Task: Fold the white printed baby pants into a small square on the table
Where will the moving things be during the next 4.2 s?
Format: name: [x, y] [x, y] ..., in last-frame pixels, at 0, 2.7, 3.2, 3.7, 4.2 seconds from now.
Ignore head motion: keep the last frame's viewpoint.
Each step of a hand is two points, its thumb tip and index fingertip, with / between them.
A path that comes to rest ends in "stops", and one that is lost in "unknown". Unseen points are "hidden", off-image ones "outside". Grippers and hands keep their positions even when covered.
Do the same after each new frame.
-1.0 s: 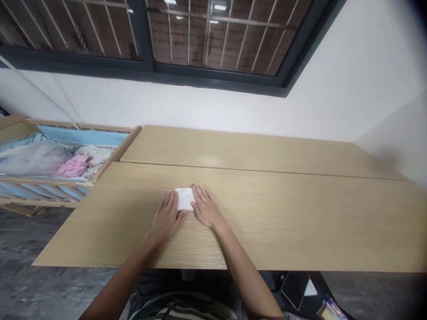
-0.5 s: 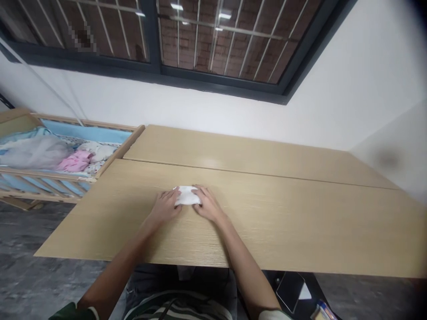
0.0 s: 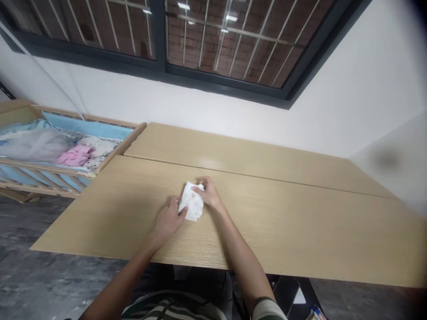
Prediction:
white printed baby pants: [192, 202] hidden [73, 280] [188, 223] [195, 206]

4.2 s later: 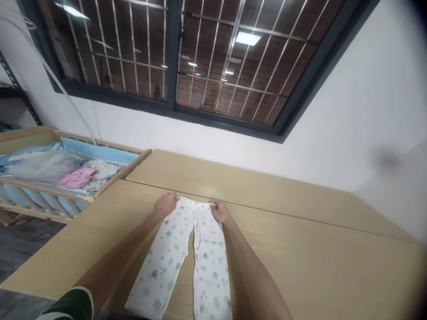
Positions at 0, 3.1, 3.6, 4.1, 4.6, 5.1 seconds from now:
white printed baby pants: [189, 240] [178, 246] [180, 247] [182, 247] [185, 231] [181, 225]
right hand: [211, 205]/[210, 206] [185, 207]/[180, 198] unknown

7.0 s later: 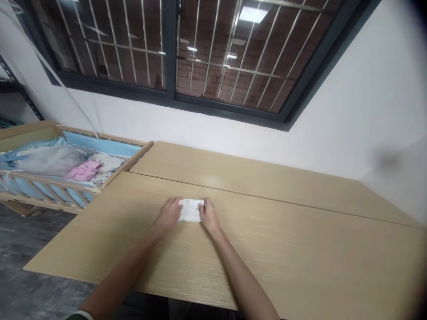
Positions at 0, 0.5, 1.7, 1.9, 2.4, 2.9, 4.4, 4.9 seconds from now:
white printed baby pants: [191, 211] [188, 209] [191, 219] [192, 219] [190, 217] [190, 218] hidden hidden
left hand: [180, 203]/[183, 199] [194, 215]/[189, 197] [182, 225]/[180, 218] [187, 228]/[185, 218] [194, 251]/[195, 237] [190, 233]/[189, 226] unknown
right hand: [201, 203]/[200, 200] [188, 213]/[186, 199] [195, 203]/[198, 196] [194, 203]/[194, 197] [179, 240]/[168, 226] [192, 206]/[191, 193] unknown

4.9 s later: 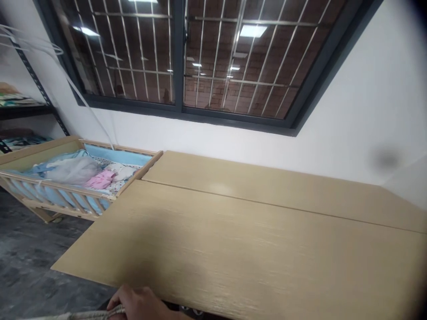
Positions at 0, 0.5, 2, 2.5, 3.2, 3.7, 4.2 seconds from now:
white printed baby pants: hidden [181, 248] [197, 235] [182, 236] [175, 231] [177, 242] [184, 240]

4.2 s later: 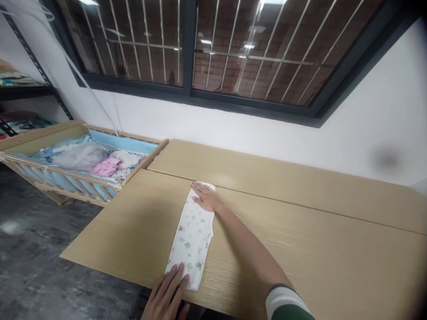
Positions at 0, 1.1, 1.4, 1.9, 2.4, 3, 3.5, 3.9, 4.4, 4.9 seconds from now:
white printed baby pants: [192, 236] [203, 228] [203, 220] [204, 216] [203, 220] [206, 223] [205, 212] stops
left hand: [180, 294]/[188, 276] [196, 213]/[200, 213] [202, 198]/[204, 194] [203, 258]/[200, 244] [194, 245]/[197, 237] [190, 230]/[192, 230] [198, 205]/[197, 198] [207, 224]/[202, 206] [202, 224]/[199, 204] [199, 213]/[197, 207]
right hand: [193, 196]/[192, 186] [212, 224]/[213, 216] [213, 200]/[214, 194] [184, 243]/[177, 227] [199, 205]/[195, 192] [216, 240]/[210, 230] [216, 209]/[218, 201] [204, 222]/[203, 204] [211, 227]/[213, 203] [214, 198]/[218, 190]

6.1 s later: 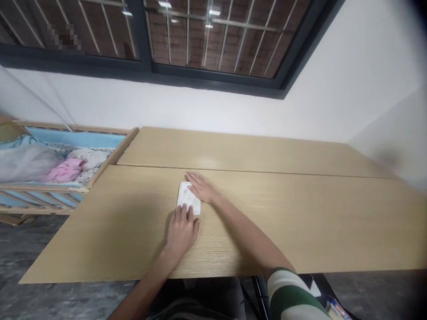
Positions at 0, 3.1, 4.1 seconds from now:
white printed baby pants: [189, 198] [168, 249] hidden
left hand: [196, 218]/[193, 206] [102, 214]/[105, 201] [207, 195]/[202, 196]
right hand: [188, 186]/[185, 175] [208, 211]/[199, 203] unknown

